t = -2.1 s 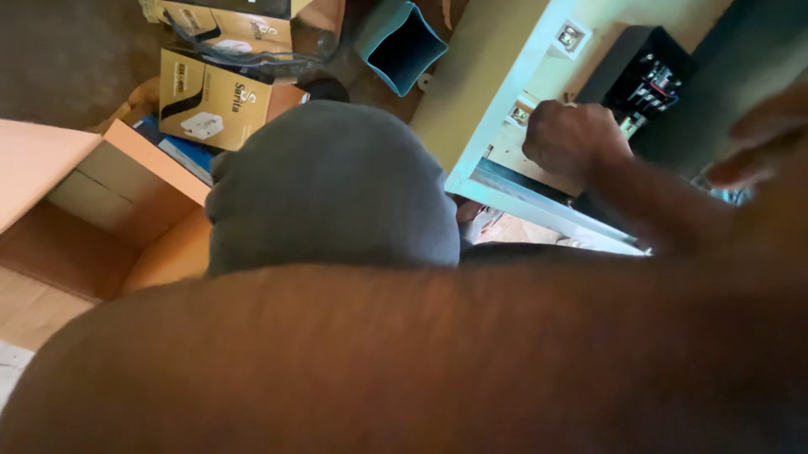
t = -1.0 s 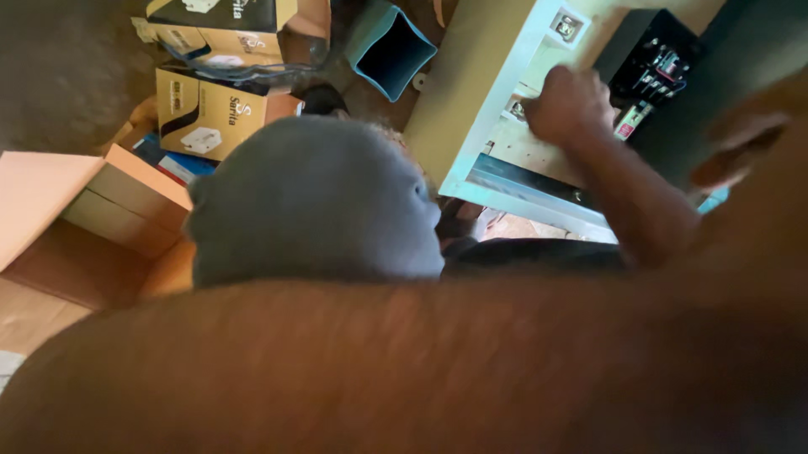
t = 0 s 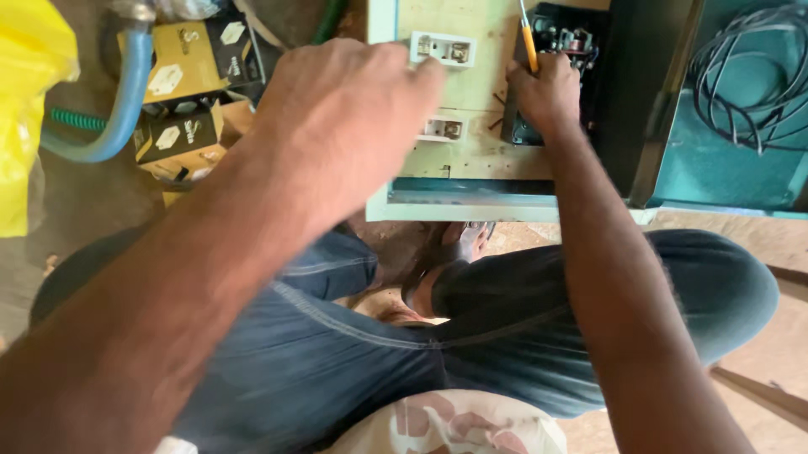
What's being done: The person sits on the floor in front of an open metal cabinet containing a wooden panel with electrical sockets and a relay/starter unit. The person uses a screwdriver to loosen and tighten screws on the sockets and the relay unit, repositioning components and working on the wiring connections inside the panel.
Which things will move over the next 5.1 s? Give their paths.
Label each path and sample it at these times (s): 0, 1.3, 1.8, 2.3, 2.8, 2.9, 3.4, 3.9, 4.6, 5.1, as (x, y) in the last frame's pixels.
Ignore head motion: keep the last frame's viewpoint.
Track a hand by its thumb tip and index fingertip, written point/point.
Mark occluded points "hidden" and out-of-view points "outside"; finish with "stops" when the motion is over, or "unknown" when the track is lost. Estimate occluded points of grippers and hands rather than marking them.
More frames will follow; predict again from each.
screwdriver with green handle and yellow shaft: (533, 63) (507, 102) (507, 97) (486, 118) (477, 119) (477, 118) (518, 94) (513, 93) (474, 123) (469, 124)
left hand: (391, 113)/(400, 83) (427, 127)/(426, 127) (432, 133)/(434, 101) unknown
right hand: (507, 63)/(525, 67) (497, 115)/(500, 107) (496, 96)/(503, 89) (472, 121)/(489, 118) (475, 127)/(478, 130) (476, 126)/(480, 129) (516, 116)/(523, 95) (511, 122)/(511, 106) (457, 134)/(456, 133) (443, 132)/(448, 128)

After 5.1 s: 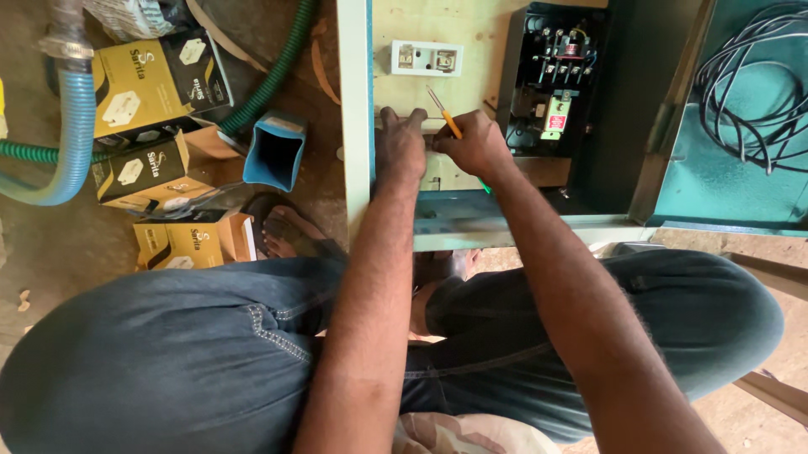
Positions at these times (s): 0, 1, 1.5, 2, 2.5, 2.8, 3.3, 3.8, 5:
screwdriver with green handle and yellow shaft: (457, 132) (450, 135) (488, 139) (455, 141) (451, 144) (453, 145) (462, 139) (445, 148) (468, 138)
left hand: (416, 130)/(421, 113) (421, 123)/(409, 118) (414, 109)/(412, 76) (414, 65)/(394, 37) (416, 68)/(392, 39) (417, 67)/(393, 39) (415, 67)/(393, 41) (411, 68)/(391, 37) (503, 114)/(502, 105)
right hand: (430, 142)/(435, 137) (429, 132)/(443, 122) (489, 155)/(494, 125) (465, 148)/(469, 143) (459, 150)/(463, 143) (460, 149)/(464, 143) (475, 148)/(468, 132) (455, 152)/(457, 151) (446, 61)/outside

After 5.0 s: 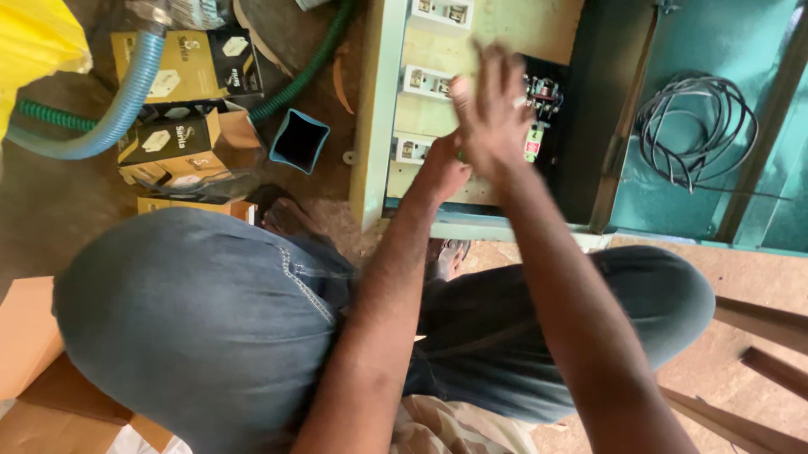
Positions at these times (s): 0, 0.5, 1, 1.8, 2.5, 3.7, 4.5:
screwdriver with green handle and yellow shaft: (461, 155) (464, 159) (467, 164) (450, 171) (451, 179) (442, 170) (446, 189)
left hand: (492, 137)/(490, 131) (502, 131)/(494, 98) (482, 157)/(484, 142) (451, 157)/(452, 173) outside outside (430, 22)/outside
right hand: (460, 81)/(486, 38) (412, 93)/(447, 37) (493, 177)/(484, 154) (463, 178)/(479, 185) (445, 194)/(458, 190) (453, 185)/(455, 177) (442, 173)/(451, 189)

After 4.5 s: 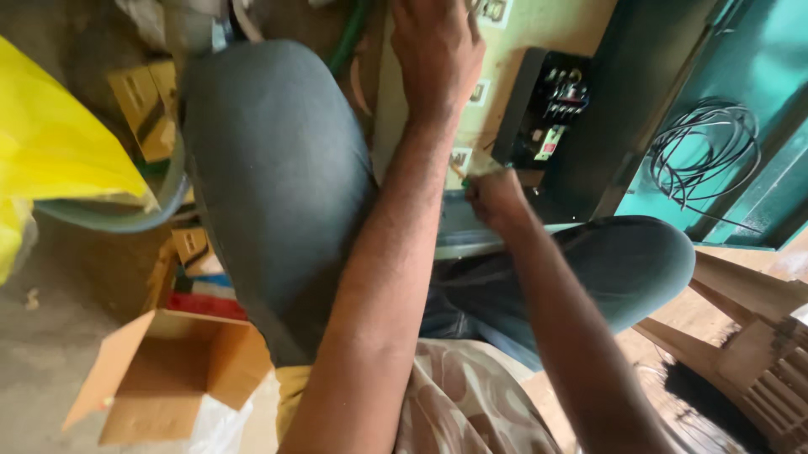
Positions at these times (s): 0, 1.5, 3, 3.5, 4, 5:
screwdriver with green handle and yellow shaft: (463, 179) (462, 174) (472, 171) (464, 169) (458, 166) (562, 124)
left hand: (466, 14)/outside (473, 7)/outside outside unknown
right hand: (460, 164)/(468, 178) (468, 190)/(474, 186) (474, 185)/(484, 181) (471, 187)/(476, 178) (466, 185)/(475, 172) (555, 143)/(570, 155)

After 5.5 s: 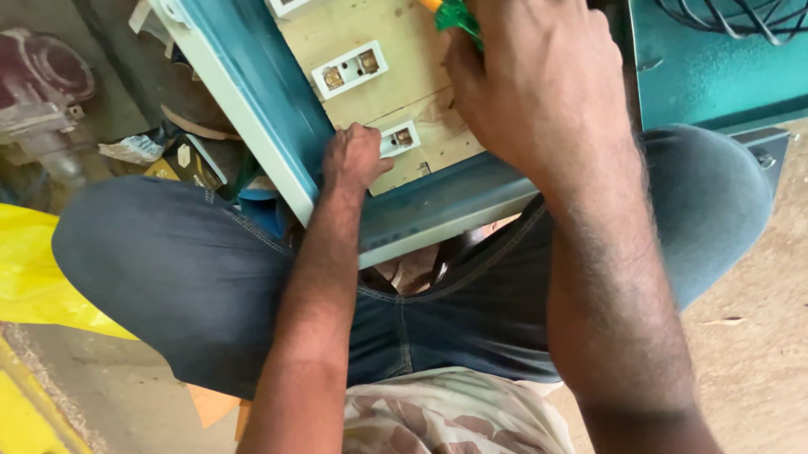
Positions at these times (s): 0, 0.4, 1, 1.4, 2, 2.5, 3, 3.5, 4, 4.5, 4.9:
screwdriver with green handle and yellow shaft: (443, 10) (435, 35) (407, 138) (419, 142) (429, 141) hidden hidden hidden hidden hidden hidden
left hand: (388, 164)/(373, 145) (366, 143)/(360, 124) (256, 36)/(247, 44) (228, 12)/(238, 25) (127, 52)/(171, 44) (101, 50)/(158, 48) (93, 50)/(143, 42) (44, 52)/(96, 50) (23, 87)/(70, 85) (36, 104)/(85, 98) (33, 79)/(78, 66)
right hand: (460, 42)/(475, 10) (441, 60)/(473, 47) (418, 139)/(425, 139) (435, 161)/(440, 143) (415, 140)/(437, 149) (413, 153)/(434, 148) (426, 164)/(430, 154) (405, 152)/(430, 137) (419, 143)/(441, 147) (404, 158)/(426, 138) (430, 149)/(436, 142)

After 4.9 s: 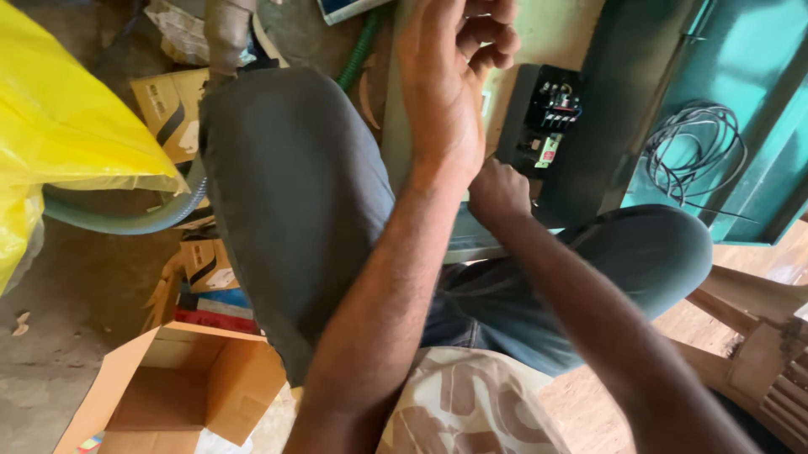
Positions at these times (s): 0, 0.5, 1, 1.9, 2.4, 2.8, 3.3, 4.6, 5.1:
left hand: outside/(490, 21) (424, 9)/(477, 36) (430, 38)/(477, 75) (433, 35)/(478, 72) (413, 18)/(461, 49) (422, 39)/(471, 67) (433, 44)/(480, 73) (437, 68)/(470, 83) unknown
right hand: (472, 186)/(476, 182) (456, 183)/(470, 195) (464, 191)/(477, 192) (460, 192)/(473, 203) (477, 189)/(487, 188) (470, 199)/(476, 193) (461, 192)/(475, 194) (468, 199)/(473, 199) (475, 207)/(478, 198)

